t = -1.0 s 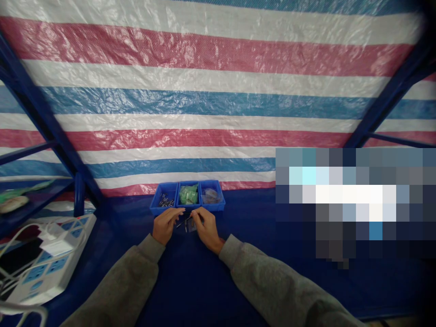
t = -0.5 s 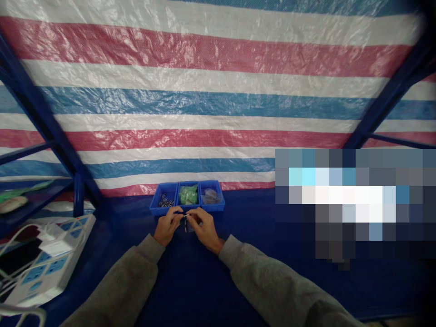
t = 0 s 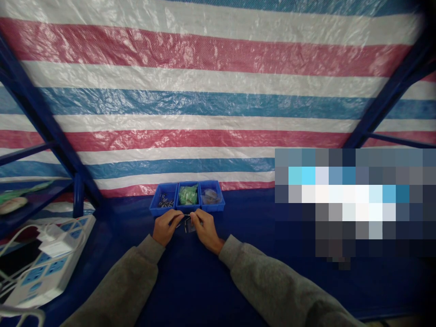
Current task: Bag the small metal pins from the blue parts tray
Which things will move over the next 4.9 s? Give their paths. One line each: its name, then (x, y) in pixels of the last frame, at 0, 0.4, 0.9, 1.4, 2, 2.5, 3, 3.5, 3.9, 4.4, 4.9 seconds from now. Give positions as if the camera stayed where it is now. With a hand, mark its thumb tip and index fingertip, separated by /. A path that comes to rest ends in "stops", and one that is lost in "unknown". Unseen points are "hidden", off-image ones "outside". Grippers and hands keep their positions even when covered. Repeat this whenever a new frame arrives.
left hand: (182, 217)/(184, 217) (179, 215)/(179, 224) (182, 217)/(185, 217) (179, 214)/(184, 212) (181, 216)/(180, 211) (182, 217)/(180, 213) (182, 216)/(183, 219) (183, 217)/(184, 216) (181, 216)/(183, 212) stops
right hand: (193, 214)/(193, 225) (191, 215)/(188, 218) (192, 215)/(190, 225) (195, 212)/(189, 220) (194, 213)/(189, 214) (186, 221)/(184, 222) (193, 214)/(191, 221) (191, 216)/(190, 222) (195, 212)/(189, 216) (194, 213)/(189, 215) (192, 214)/(189, 219)

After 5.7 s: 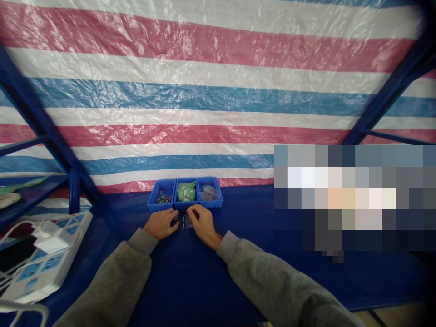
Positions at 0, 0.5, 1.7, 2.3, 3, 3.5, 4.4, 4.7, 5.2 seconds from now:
left hand: (178, 223)/(175, 222) (176, 219)/(176, 219) (183, 214)/(183, 214) (180, 212)/(179, 217) (177, 212)/(175, 224) (180, 214)/(183, 214) (177, 210)/(176, 206) (178, 212)/(180, 207) (176, 211)/(183, 203)
right hand: (191, 211)/(188, 214) (192, 210)/(188, 213) (190, 210)/(189, 216) (190, 211)/(188, 218) (186, 214)/(185, 218) (187, 212)/(188, 225) (191, 209)/(190, 223) (191, 210)/(190, 223) (195, 207)/(191, 216)

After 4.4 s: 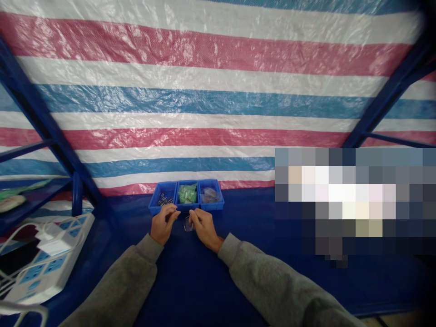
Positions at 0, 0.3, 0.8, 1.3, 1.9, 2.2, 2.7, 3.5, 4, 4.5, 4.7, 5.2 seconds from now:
left hand: (178, 213)/(178, 209) (180, 214)/(182, 209) (178, 213)/(185, 206) (182, 215)/(181, 208) (182, 214)/(181, 218) (181, 215)/(179, 223) (181, 217)/(179, 227) (181, 216)/(185, 212) (180, 215)/(183, 220) (182, 214)/(178, 217) (182, 213)/(180, 211) (182, 214)/(181, 212)
right hand: (193, 212)/(191, 225) (193, 212)/(191, 225) (197, 209)/(192, 219) (188, 216)/(185, 218) (190, 214)/(187, 217) (190, 214)/(188, 223) (188, 217)/(186, 220) (195, 211)/(189, 210) (195, 210)/(189, 210) (196, 210)/(190, 211) (199, 209)/(192, 209) (187, 218)/(186, 219)

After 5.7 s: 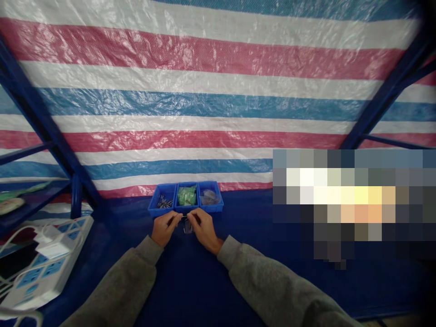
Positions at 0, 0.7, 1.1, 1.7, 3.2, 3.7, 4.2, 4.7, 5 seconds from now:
left hand: (181, 216)/(180, 223) (167, 208)/(167, 205) (171, 209)/(173, 204) (177, 215)/(182, 212) (181, 218)/(182, 217) (181, 219)/(183, 220) (181, 217)/(181, 215) (179, 213)/(179, 214) (179, 214)/(183, 209)
right hand: (190, 215)/(189, 221) (190, 216)/(187, 221) (181, 229)/(186, 220) (187, 227)/(187, 226) (190, 216)/(187, 217) (190, 216)/(188, 217) (190, 215)/(188, 221) (193, 214)/(188, 218) (194, 213)/(189, 217)

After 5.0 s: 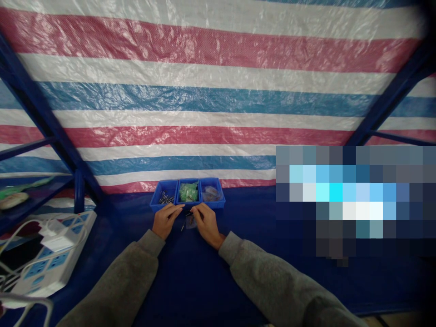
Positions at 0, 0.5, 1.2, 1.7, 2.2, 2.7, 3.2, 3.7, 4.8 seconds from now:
small metal pin: hidden hidden hidden hidden (178, 206) (184, 213) (186, 211) (185, 210) hidden
left hand: (181, 210)/(185, 205) (181, 211)/(182, 204) (181, 211)/(181, 215) (180, 211)/(183, 208) (179, 209)/(180, 203) (180, 210)/(181, 205) (181, 211)/(181, 207) (180, 211)/(181, 212) (180, 210)/(184, 208)

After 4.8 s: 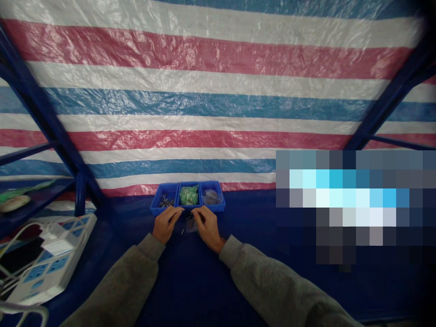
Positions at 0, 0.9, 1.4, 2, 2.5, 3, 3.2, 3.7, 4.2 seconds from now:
right hand: (196, 212)/(191, 214) (193, 215)/(190, 217) (191, 216)/(190, 221) (195, 214)/(190, 216) (188, 220)/(185, 221) (192, 216)/(189, 217) (192, 215)/(189, 217) (193, 214)/(191, 219) (196, 212)/(191, 214)

